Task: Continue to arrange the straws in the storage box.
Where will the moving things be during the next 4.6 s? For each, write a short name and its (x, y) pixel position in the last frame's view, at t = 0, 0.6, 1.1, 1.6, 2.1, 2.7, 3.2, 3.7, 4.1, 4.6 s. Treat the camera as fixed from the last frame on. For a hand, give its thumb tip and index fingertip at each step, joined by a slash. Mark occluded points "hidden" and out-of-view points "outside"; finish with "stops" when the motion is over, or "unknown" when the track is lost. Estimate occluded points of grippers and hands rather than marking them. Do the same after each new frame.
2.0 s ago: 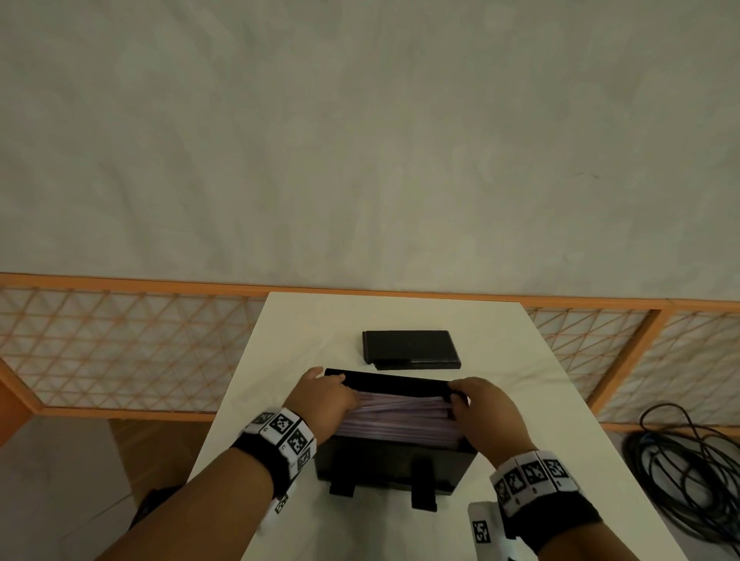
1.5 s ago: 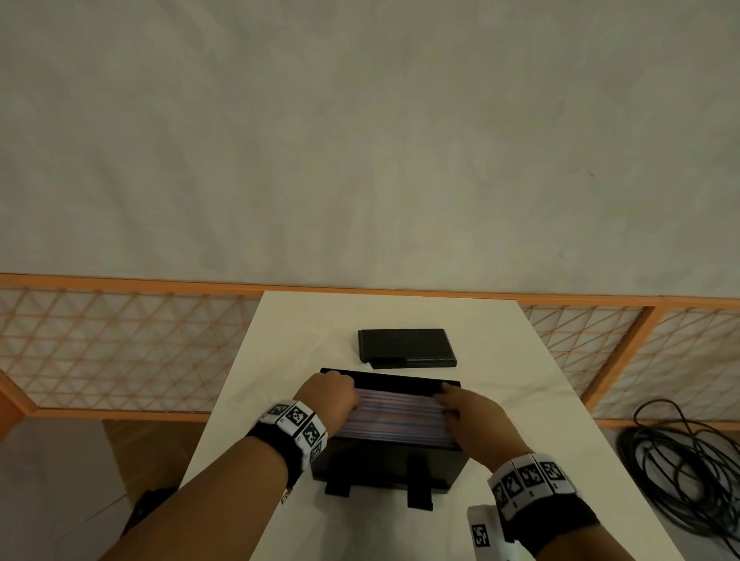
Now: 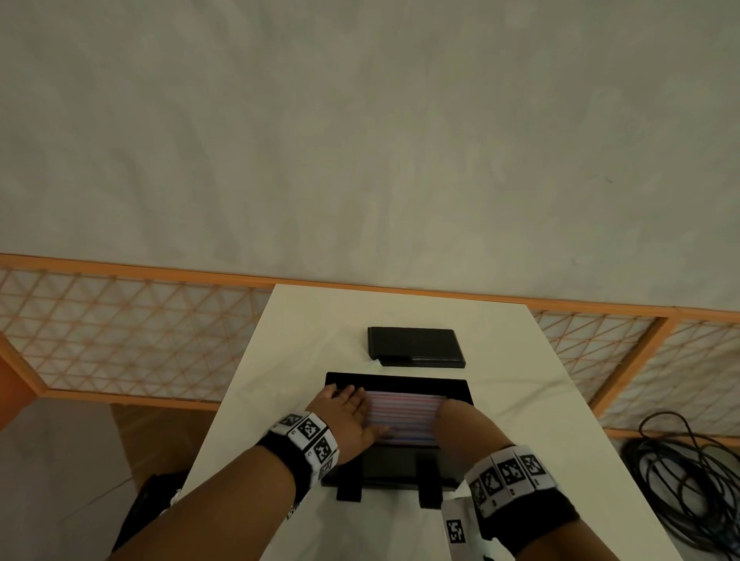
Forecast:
black storage box: (397, 436) (397, 435) (397, 413) (395, 419) (393, 416) (388, 405) (384, 407) (396, 421) stops
left hand: (382, 426)/(367, 392) (328, 412)/(326, 416) (321, 415)/(323, 402) (329, 449)/(335, 449) (330, 451)/(329, 450) (319, 383)/(314, 376) (307, 394)/(306, 385) (325, 431)/(321, 420) (325, 429)/(321, 418) (328, 428)/(317, 400)
right hand: (441, 418)/(442, 423) (479, 434)/(476, 430) (482, 416)/(479, 420) (456, 382)/(451, 391) (464, 382)/(456, 369) (466, 436)/(445, 429) (462, 443)/(444, 443) (478, 435)/(460, 421) (479, 433)/(461, 417) (378, 396)/(373, 387)

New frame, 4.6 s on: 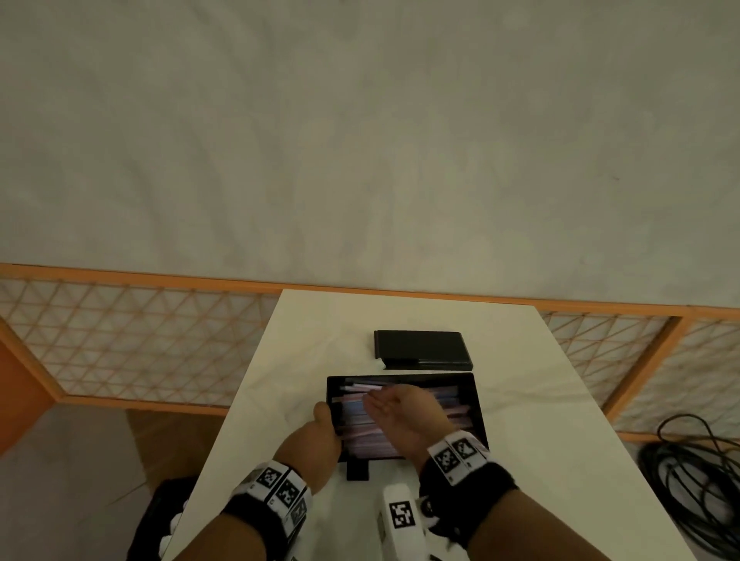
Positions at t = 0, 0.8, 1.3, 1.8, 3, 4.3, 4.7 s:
black storage box: (405, 422) (418, 415) (417, 412) (425, 394) (389, 426) (416, 405) (414, 404)
small bunch of pastel straws: hidden (372, 390) (377, 391) (387, 367) (359, 395) hidden hidden
left hand: (333, 431)/(323, 403) (340, 435)/(330, 415) (336, 432)/(328, 409) (331, 419)/(322, 404) (327, 414)/(323, 394) (336, 421)/(329, 407) (332, 420)/(327, 404)
right hand: (382, 398)/(377, 389) (358, 391)/(353, 385) (367, 382)/(363, 380) (354, 384)/(347, 381) (369, 381)/(357, 376) (352, 375)/(339, 373) (356, 371)/(349, 369)

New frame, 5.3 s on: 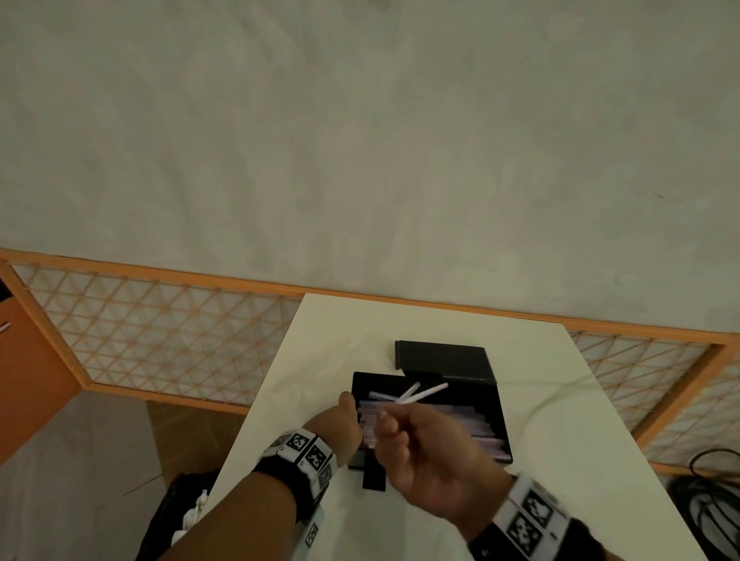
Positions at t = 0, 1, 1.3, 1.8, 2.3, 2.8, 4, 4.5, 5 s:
black storage box: (439, 416) (425, 439) (428, 438) (434, 473) (429, 471) (431, 473) (424, 449) (429, 425) (436, 439)
left hand: (353, 421)/(341, 406) (349, 417)/(343, 400) (350, 417)/(345, 405) (354, 431)/(346, 434) (352, 440)/(349, 418) (351, 444)/(361, 418) (341, 430)/(363, 420) (346, 427)/(364, 420) (358, 426)/(375, 408)
right hand: (382, 411)/(386, 417) (482, 406)/(476, 400) (489, 406)/(494, 393) (514, 437)/(508, 437) (499, 456)/(492, 443) (502, 479)/(496, 473) (508, 443)/(490, 436) (513, 393)/(499, 390) (518, 443)/(500, 440)

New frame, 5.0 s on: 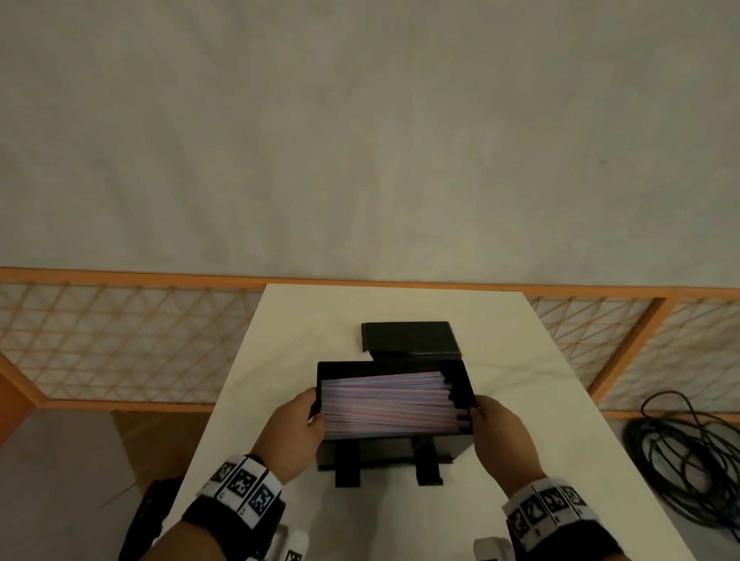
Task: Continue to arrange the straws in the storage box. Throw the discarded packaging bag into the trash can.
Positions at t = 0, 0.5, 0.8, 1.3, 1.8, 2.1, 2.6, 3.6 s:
black storage box: (394, 416) (393, 427) (387, 431) (392, 425) (469, 403) (473, 383) (428, 386) (246, 441)
clear plastic packaging bag: (318, 349) (318, 349) (318, 349) (318, 349) (318, 349) (318, 349) (318, 349) outside
left hand: (319, 413)/(337, 393) (320, 412)/(330, 398) (324, 413)/(325, 398) (287, 523)/(298, 527) (268, 554)/(270, 552) (280, 527)/(290, 529) (295, 423)/(298, 397) outside
right hand: (478, 410)/(461, 409) (473, 407)/(464, 408) (424, 450)/(427, 415) (430, 484)/(407, 453) (512, 400)/(502, 392) (508, 399)/(499, 391) (457, 406)/(445, 404) (35, 476)/(50, 410)

